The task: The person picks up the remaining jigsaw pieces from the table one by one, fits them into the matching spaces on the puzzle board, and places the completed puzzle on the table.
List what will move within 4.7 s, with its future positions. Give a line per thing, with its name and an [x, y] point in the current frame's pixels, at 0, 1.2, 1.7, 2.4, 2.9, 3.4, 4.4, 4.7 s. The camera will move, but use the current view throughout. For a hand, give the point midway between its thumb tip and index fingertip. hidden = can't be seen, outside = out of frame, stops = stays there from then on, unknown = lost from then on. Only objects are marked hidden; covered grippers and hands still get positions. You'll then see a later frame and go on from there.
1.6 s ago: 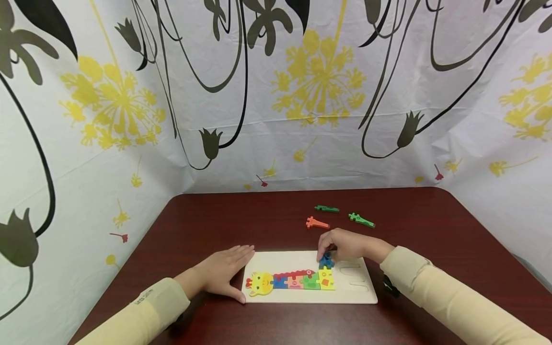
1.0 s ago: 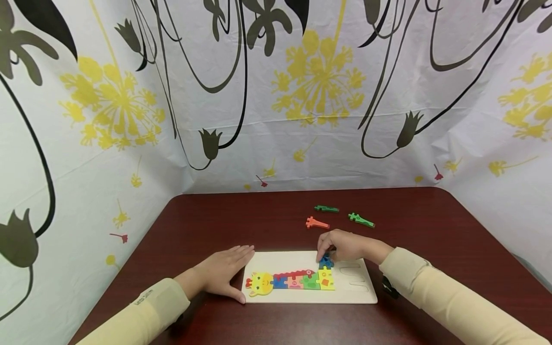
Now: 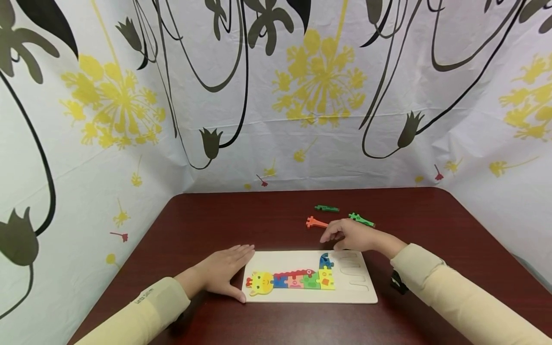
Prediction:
pink leg jigsaw piece: hidden [357, 240] [357, 240] [357, 240] [357, 240] [356, 240] [359, 233] [361, 228]
right hand: [333, 246] [370, 228] [373, 233] [370, 241] [369, 244] [368, 244] [370, 238] [372, 231]

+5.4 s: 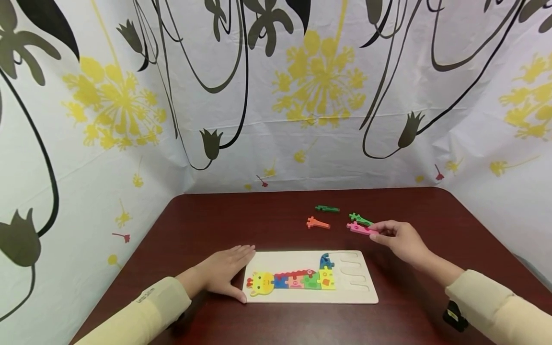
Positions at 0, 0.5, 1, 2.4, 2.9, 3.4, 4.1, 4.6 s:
pink leg jigsaw piece: [362, 229] [356, 239] [356, 250] [350, 280] [350, 282] [350, 285] stops
right hand: [375, 233] [369, 243] [367, 255] [361, 284] [361, 286] [360, 288] stops

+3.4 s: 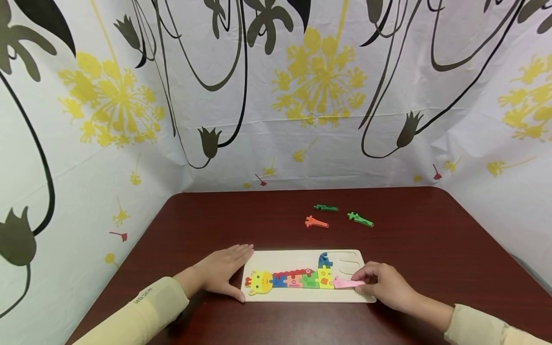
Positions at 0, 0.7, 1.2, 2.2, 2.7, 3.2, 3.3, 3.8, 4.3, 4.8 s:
right hand: [358, 287] [358, 289] [358, 290] [358, 278] [363, 251] [368, 227] [369, 224] [375, 215] stops

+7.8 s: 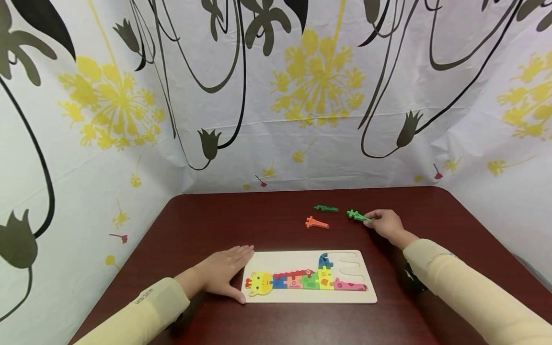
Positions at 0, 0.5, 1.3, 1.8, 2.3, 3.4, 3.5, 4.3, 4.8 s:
light green leg jigsaw piece: [359, 217] [359, 212] [361, 215] [357, 223] [350, 232] [344, 257] [344, 259] [343, 269] [344, 273]
right hand: [370, 220] [371, 215] [371, 220] [367, 227] [361, 237] [356, 262] [356, 264] [354, 273] [354, 276]

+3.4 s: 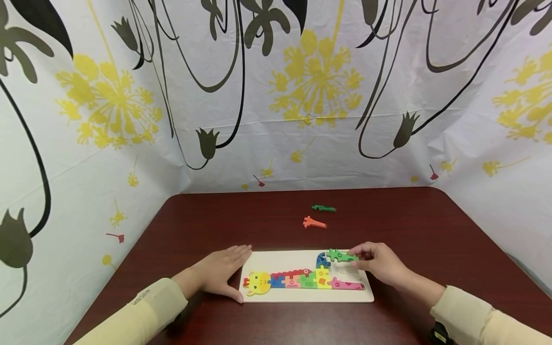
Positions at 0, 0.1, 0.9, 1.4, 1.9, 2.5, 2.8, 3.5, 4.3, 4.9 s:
light green leg jigsaw piece: [342, 256] [342, 259] [341, 268] [342, 272] [342, 273] stops
right hand: [354, 261] [354, 263] [351, 272] [352, 275] [353, 276] [353, 277] [353, 277] [353, 279] [352, 277] [351, 274]

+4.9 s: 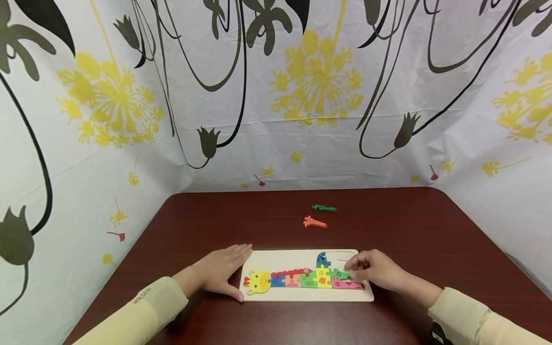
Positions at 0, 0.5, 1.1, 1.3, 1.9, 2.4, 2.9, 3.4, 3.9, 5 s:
right hand: [352, 274] [351, 258] [345, 232] [342, 226] [333, 216] [328, 218] [326, 222] stops

